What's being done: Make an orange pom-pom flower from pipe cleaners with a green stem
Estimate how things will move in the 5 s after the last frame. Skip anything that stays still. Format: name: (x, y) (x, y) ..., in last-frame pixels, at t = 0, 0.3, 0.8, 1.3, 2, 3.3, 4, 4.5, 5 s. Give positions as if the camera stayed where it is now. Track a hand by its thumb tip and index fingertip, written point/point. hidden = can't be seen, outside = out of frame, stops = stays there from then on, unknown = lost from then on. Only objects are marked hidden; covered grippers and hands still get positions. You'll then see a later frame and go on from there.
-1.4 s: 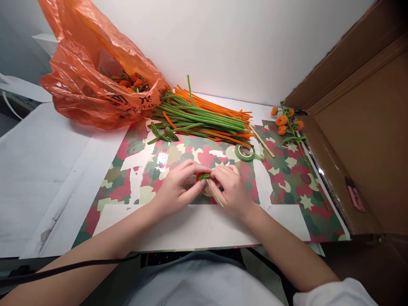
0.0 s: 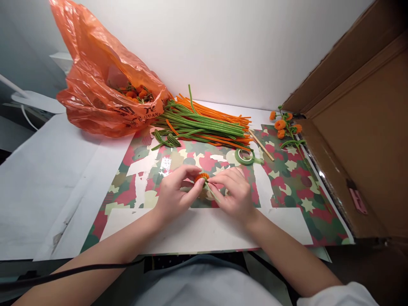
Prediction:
orange pom-pom flower with green stem: (205, 179) (202, 180) (205, 179) (188, 165) (184, 158) hidden hidden hidden hidden
left hand: (202, 181)/(202, 174) (202, 181)/(202, 177) (205, 182)/(207, 174) (186, 166)/(188, 162) (182, 162)/(184, 152) (123, 89)/(122, 77) unknown
right hand: (211, 183)/(208, 186) (209, 184)/(206, 186) (212, 182)/(212, 183) (222, 174)/(220, 176) (212, 180)/(211, 176) (221, 173)/(218, 175) (217, 173)/(213, 172) (213, 176)/(210, 175) (215, 176)/(212, 176)

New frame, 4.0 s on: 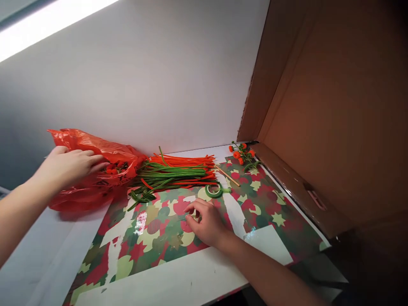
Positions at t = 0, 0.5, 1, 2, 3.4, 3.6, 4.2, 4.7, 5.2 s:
right hand: (189, 216)/(184, 216) (187, 220)/(184, 220) (189, 219)/(186, 220) (200, 218)/(197, 220) (177, 228)/(182, 227) (177, 230)/(182, 229) (178, 229)/(184, 228) (180, 227)/(185, 226) (185, 218)/(189, 216)

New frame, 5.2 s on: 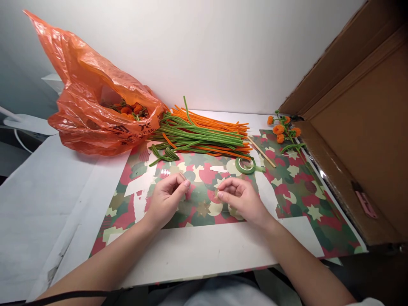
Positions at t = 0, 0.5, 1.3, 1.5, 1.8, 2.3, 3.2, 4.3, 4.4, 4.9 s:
bunch of short green pipe cleaner pieces: (164, 155) (163, 154) (165, 159) (195, 179) (201, 186) (158, 159) (210, 192) (214, 190) stops
left hand: (188, 181)/(183, 196) (165, 165)/(165, 159) (173, 165)/(170, 168) (193, 187)/(190, 183) (197, 189)/(197, 183) (161, 162)/(165, 159) (203, 198)/(203, 196) (193, 192)/(199, 190) (194, 190)/(199, 190) (197, 192)/(199, 193)
right hand: (217, 189)/(220, 188) (288, 165)/(284, 164) (251, 168)/(248, 167) (228, 182)/(225, 178) (216, 192)/(211, 181) (218, 192)/(212, 188) (218, 192)/(215, 184) (215, 195)/(213, 186) (216, 195)/(214, 185) (212, 199)/(212, 186)

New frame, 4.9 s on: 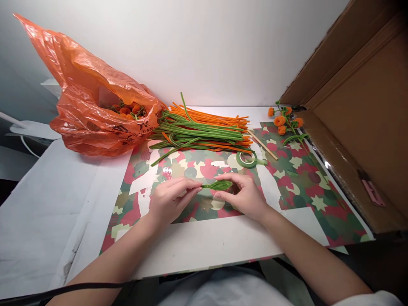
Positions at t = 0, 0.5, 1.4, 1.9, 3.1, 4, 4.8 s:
bunch of short green pipe cleaner pieces: (217, 185) (217, 188) (211, 189) (207, 191) hidden hidden hidden
left hand: (199, 188)/(201, 188) (199, 189)/(201, 189) (197, 185)/(204, 186) (207, 192)/(207, 198) (179, 170)/(178, 159) (183, 166)/(182, 146) (160, 159)/(153, 147)
right hand: (214, 194)/(214, 181) (214, 194)/(212, 185) (219, 185)/(216, 182) (215, 191)/(212, 189) (243, 164)/(238, 160) (195, 141)/(195, 142) (201, 127)/(202, 127)

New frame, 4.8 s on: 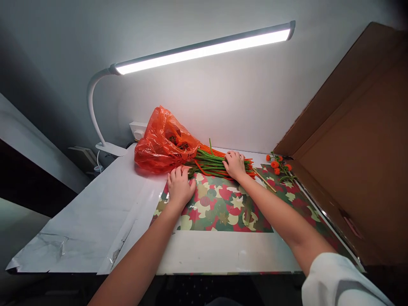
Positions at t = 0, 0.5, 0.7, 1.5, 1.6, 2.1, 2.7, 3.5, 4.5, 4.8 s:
long orange pipe cleaner: hidden (222, 174) (234, 150) (232, 151) (239, 145) (220, 176) (225, 174) (237, 181) (240, 191) (238, 193)
left hand: (192, 179)/(188, 169) (192, 181)/(191, 173) (193, 181)/(192, 172) (199, 183)/(199, 175) (200, 183)/(198, 172) (192, 179)/(188, 170) (188, 176)/(185, 169) (231, 202)/(220, 208) (227, 208)/(221, 219) (224, 210)/(217, 218)
right hand: (222, 161)/(222, 161) (205, 167)/(205, 169) (230, 145)/(227, 148) (226, 132)/(225, 140) (237, 123)/(232, 131) (213, 178)/(218, 181) (220, 175)/(222, 180) (234, 185)/(229, 189) (248, 182)/(241, 184) (255, 182)/(245, 185)

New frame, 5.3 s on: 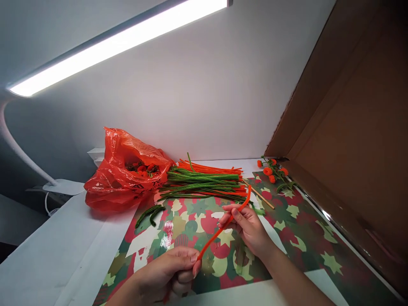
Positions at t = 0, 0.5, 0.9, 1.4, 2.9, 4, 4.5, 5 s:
long orange pipe cleaner: (221, 229) (222, 229) (223, 227) (221, 220) (216, 223) (216, 225) (217, 228) (217, 230)
left hand: (199, 262)/(192, 275) (200, 252)/(194, 267) (200, 251)/(194, 268) (200, 251)/(193, 266) (201, 253)/(195, 265) (202, 250)/(195, 264) stops
right hand: (233, 208)/(224, 210) (237, 201)/(229, 205) (245, 196)/(236, 201) (234, 203)/(228, 206) (227, 210)/(228, 213) (226, 211)/(225, 212) (228, 211)/(228, 212) (230, 209)/(228, 210)

